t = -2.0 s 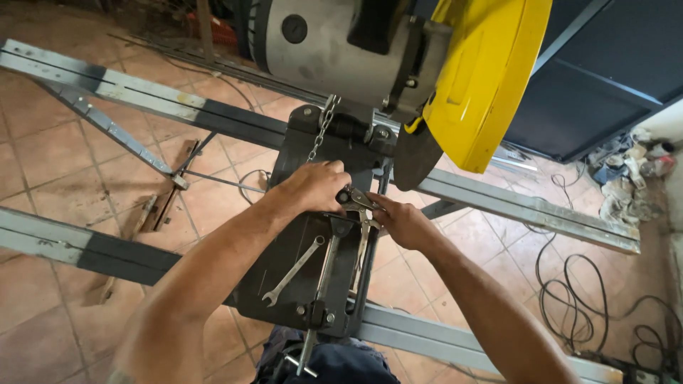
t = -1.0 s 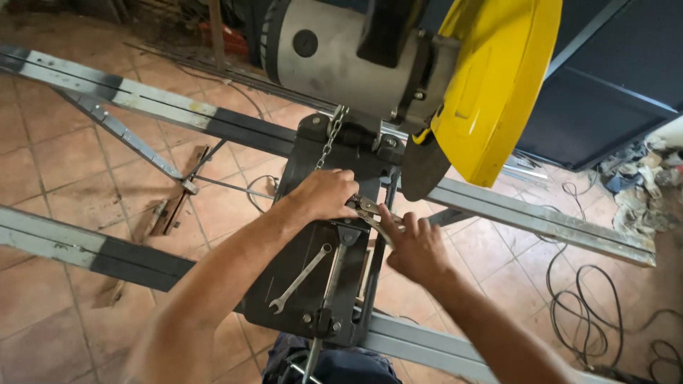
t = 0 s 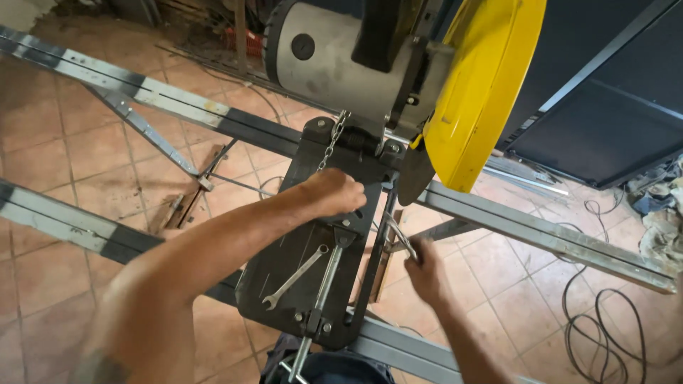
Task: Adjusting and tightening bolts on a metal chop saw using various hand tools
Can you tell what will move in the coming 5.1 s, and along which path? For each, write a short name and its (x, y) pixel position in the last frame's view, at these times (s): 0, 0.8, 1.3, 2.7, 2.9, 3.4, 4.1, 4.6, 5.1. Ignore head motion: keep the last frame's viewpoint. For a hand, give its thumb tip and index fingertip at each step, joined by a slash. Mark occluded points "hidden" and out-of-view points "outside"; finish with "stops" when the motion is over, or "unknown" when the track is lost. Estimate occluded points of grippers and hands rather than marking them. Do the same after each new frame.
silver locking pliers: (399, 235) (383, 255) (399, 224) (380, 219) (385, 223) (391, 219) (381, 222) stops
left hand: (343, 203)/(348, 204) (337, 213)/(342, 205) (350, 194)/(343, 193) (357, 207)/(360, 201) (359, 205)/(364, 199) (376, 189)/(376, 186) (353, 218)/(357, 196) stops
right hand: (408, 262)/(407, 244) (357, 274)/(353, 281) (397, 250)/(410, 236) (387, 243)/(401, 225) (396, 253)/(399, 228) (404, 245)/(396, 238) (405, 230)/(392, 219) (369, 271)/(378, 209) (392, 260)/(392, 209)

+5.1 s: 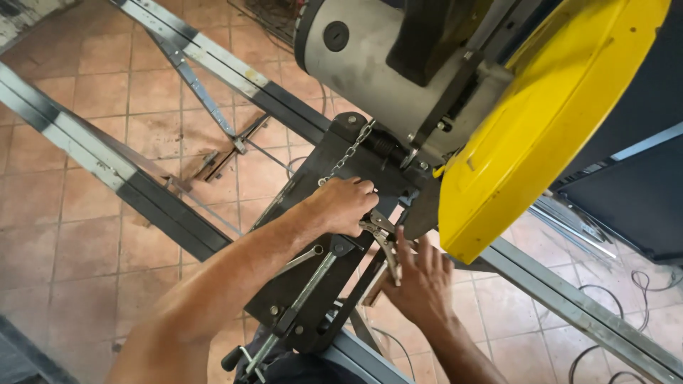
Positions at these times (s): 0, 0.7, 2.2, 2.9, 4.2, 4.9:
silver locking pliers: (384, 237) (388, 231) (390, 233) (390, 221) (390, 229) (389, 218)
left hand: (356, 228)/(366, 204) (359, 230)/(365, 203) (361, 232)/(363, 206) (362, 231)/(362, 205) (365, 200)/(354, 203) (363, 199)/(353, 199)
right hand: (383, 282)/(398, 229) (395, 271)/(406, 234) (397, 271)/(408, 226) (413, 257)/(413, 225) (402, 257)/(395, 217) (409, 251)/(407, 211)

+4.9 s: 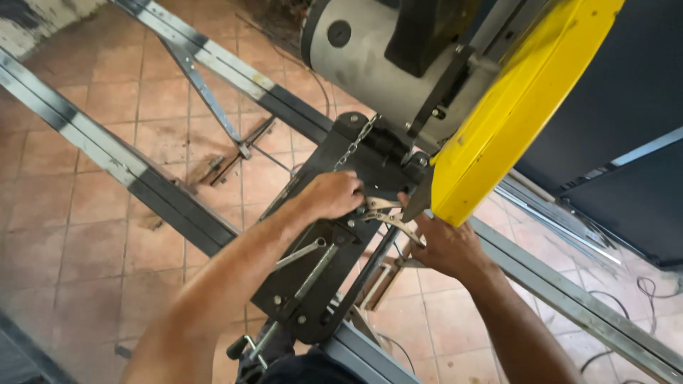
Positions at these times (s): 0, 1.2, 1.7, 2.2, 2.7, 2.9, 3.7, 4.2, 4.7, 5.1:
silver locking pliers: (388, 214) (378, 228) (383, 212) (385, 209) (359, 228) (311, 228) (215, 239) (223, 254) (360, 276) (396, 231)
left hand: (363, 197)/(354, 198) (351, 216)/(345, 213) (351, 215)/(342, 208) (359, 214)/(345, 210) (319, 217)/(331, 197) (302, 240)/(316, 231) (190, 243)/(214, 240) (201, 261)/(232, 260) (362, 276)/(376, 263) (347, 204)/(344, 198)
right hand: (408, 246)/(406, 208) (414, 258)/(405, 233) (414, 207)/(416, 202) (408, 204)/(414, 194) (374, 260)/(387, 247) (321, 278)/(332, 263) (269, 299)/(259, 301) (273, 321)/(252, 331) (344, 325)/(381, 264) (412, 257)/(417, 220)

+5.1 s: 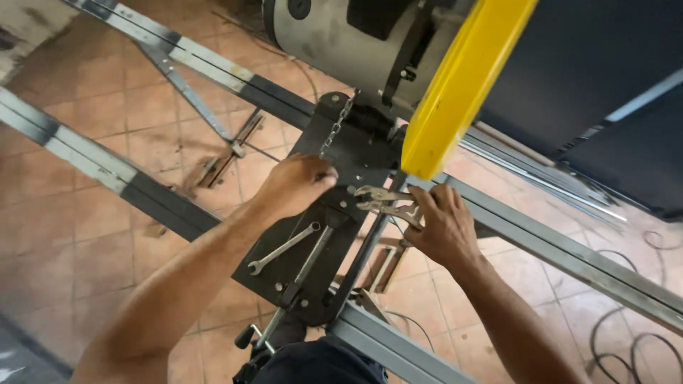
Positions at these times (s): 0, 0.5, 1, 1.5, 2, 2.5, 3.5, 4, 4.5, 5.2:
silver locking pliers: (391, 203) (369, 196) (369, 191) (369, 188) (368, 190) (368, 188) (367, 179) (371, 179) (342, 164) (341, 169)
left hand: (337, 180)/(335, 175) (335, 194)/(327, 190) (356, 188)/(341, 186) (361, 183)/(350, 186) (360, 186)/(347, 184) (356, 180)/(347, 182) (338, 131)/(345, 122) (318, 130)/(324, 126) (324, 118)/(324, 110) (342, 147)/(339, 153)
right hand: (409, 227)/(410, 189) (391, 208)/(396, 183) (389, 197)/(378, 167) (388, 173)/(385, 162) (380, 180)/(384, 176) (427, 152)/(425, 164) (390, 164)/(384, 157) (404, 168)/(411, 153) (363, 137)/(367, 123) (349, 134)/(345, 131)

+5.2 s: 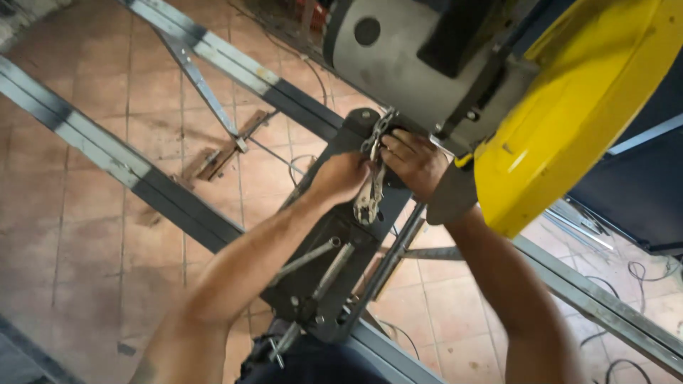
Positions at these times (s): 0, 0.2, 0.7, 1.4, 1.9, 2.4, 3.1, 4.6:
silver locking pliers: (371, 190) (372, 192) (376, 189) (382, 187) (397, 186) (384, 194) (386, 185) (352, 195)
left hand: (375, 168)/(368, 172) (385, 165)/(374, 177) (389, 161)/(376, 171) (399, 175)/(388, 175) (409, 186)/(397, 183) (420, 140)/(412, 141) (406, 135)/(416, 147) (338, 97)/(354, 142)
right hand: (384, 156)/(380, 152) (386, 157)/(382, 151) (386, 159)/(396, 156) (411, 194)/(413, 160) (403, 205)/(403, 194) (410, 178)/(395, 186) (411, 184)/(397, 193) (376, 209)/(384, 189)

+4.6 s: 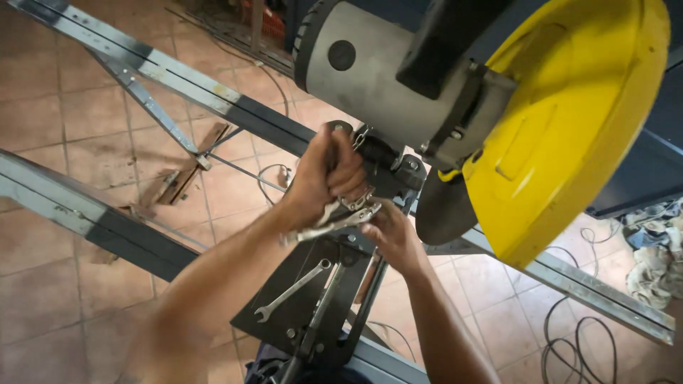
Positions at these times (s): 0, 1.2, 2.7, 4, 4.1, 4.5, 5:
silver locking pliers: (339, 219) (399, 248) (378, 231) (379, 229) (380, 230) (381, 223) (406, 244)
left hand: (316, 124)/(338, 168) (404, 236)/(396, 218) (350, 224)/(343, 223) (355, 225)/(348, 224) (354, 226)/(346, 225) (358, 226)/(349, 223) (357, 228)/(353, 235)
right hand: (364, 228)/(368, 204) (417, 256)/(404, 256) (413, 249)/(381, 215) (406, 237)/(397, 195) (406, 235)/(396, 202) (401, 207)/(403, 180) (409, 257)/(418, 243)

